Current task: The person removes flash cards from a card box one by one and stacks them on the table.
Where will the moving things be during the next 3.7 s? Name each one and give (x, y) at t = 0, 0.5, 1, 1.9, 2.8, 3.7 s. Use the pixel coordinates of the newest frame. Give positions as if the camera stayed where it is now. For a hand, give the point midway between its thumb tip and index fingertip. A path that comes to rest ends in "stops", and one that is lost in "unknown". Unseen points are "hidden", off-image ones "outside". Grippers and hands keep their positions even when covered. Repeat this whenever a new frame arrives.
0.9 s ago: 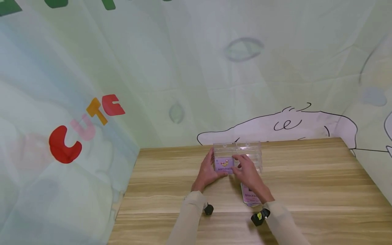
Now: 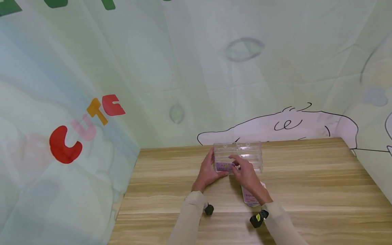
purple sandals flash card: (225, 167) (229, 165) (238, 166) (252, 182) (252, 191) (254, 192)
right hand: (222, 161) (224, 159) (235, 160) (251, 174) (249, 183) (250, 184)

